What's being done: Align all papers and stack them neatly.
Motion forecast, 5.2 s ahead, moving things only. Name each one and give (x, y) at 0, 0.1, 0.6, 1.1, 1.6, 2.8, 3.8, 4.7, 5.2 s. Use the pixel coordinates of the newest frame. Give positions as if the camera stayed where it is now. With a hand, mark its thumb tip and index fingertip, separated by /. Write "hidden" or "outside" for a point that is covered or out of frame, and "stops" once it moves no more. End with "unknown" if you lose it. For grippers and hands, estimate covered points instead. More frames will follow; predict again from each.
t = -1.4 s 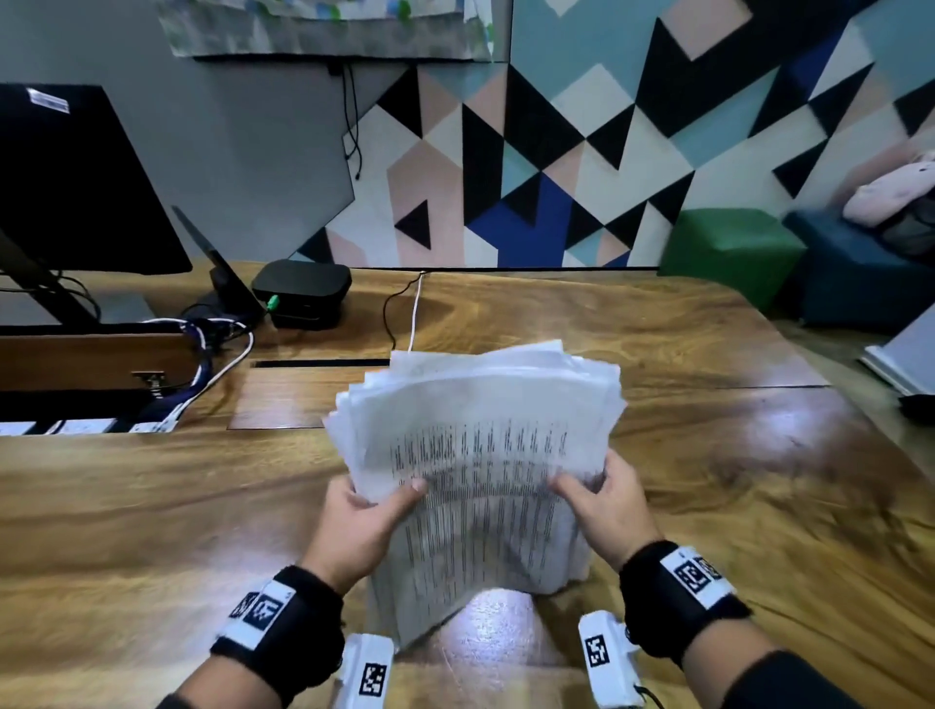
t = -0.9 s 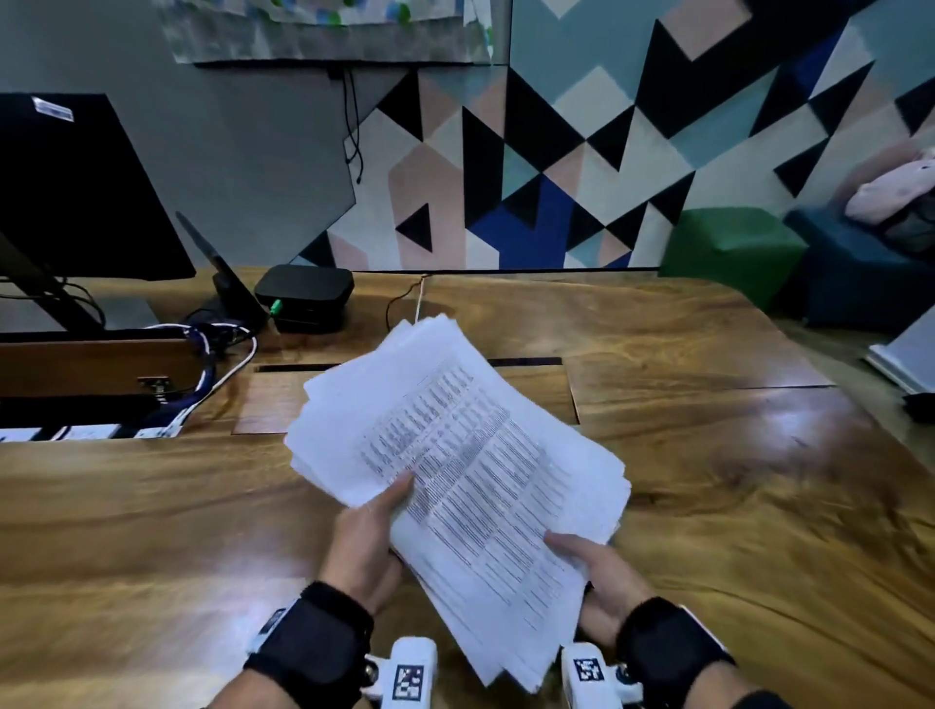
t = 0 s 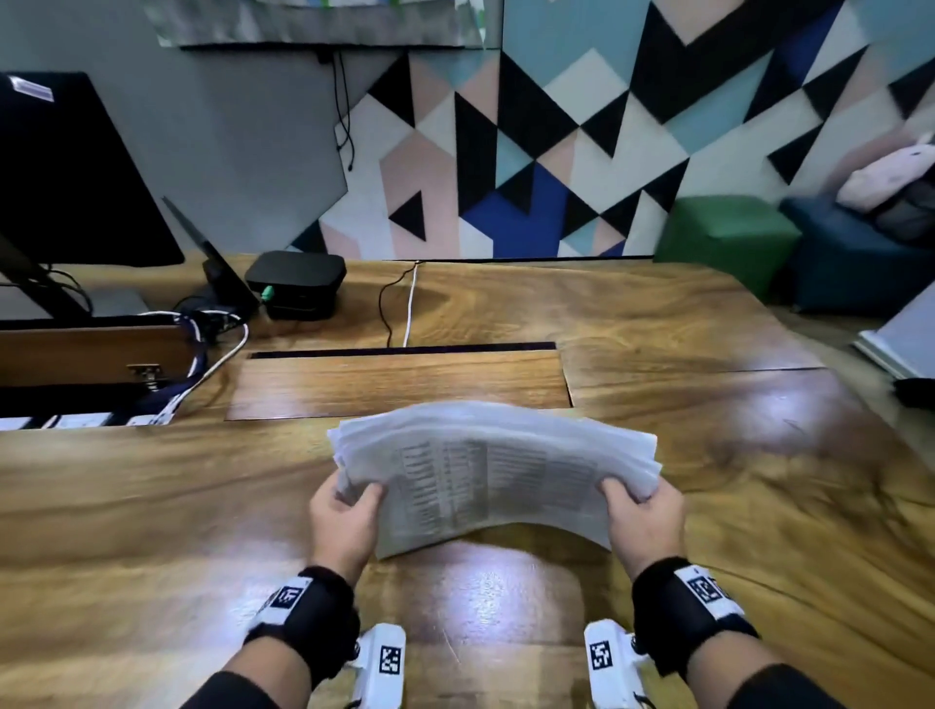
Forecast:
stack of white printed papers: (492, 471) (493, 460) (490, 447) (483, 482) (476, 476) (498, 467) (500, 463) (490, 459) (486, 467)
left hand: (379, 486)/(379, 467) (372, 472)/(371, 452) (365, 462)/(364, 445) (388, 522)/(393, 514) (379, 502)/(369, 486) (448, 424)/(459, 413) (402, 434)/(421, 428) (396, 461)/(407, 435) (392, 449)/(401, 419)
right hand: (605, 477)/(603, 473) (609, 465)/(611, 475) (607, 457)/(602, 450) (586, 510)/(589, 509) (585, 494)/(586, 491) (582, 410)/(586, 411) (576, 428)/(576, 409) (577, 446)/(565, 430) (569, 441)/(560, 419)

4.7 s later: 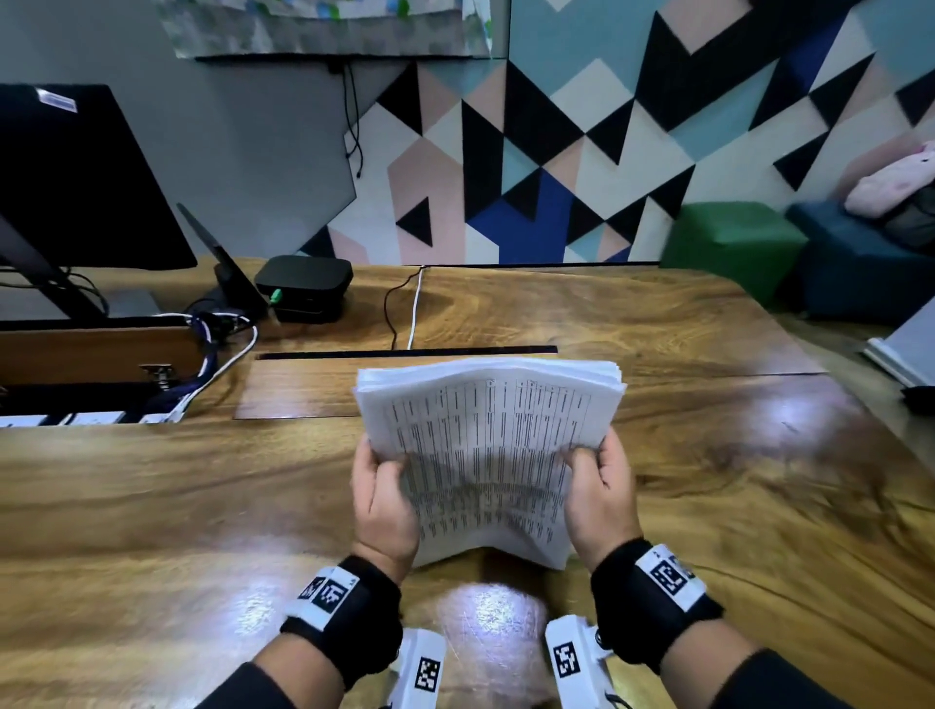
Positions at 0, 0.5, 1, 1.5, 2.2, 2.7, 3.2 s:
stack of white printed papers: (488, 456) (483, 463) (482, 448) (477, 447) (485, 555) stops
left hand: (397, 457)/(408, 432) (393, 445)/(402, 416) (389, 455)/(399, 425) (398, 468)/(406, 469) (403, 550)/(415, 557) (406, 572)/(414, 576) unknown
right hand: (573, 444)/(560, 428) (564, 440)/(555, 418) (565, 448)/(556, 424) (555, 475)/(547, 470) (558, 543)/(557, 550) (570, 575)/(563, 586) (580, 595)/(569, 605)

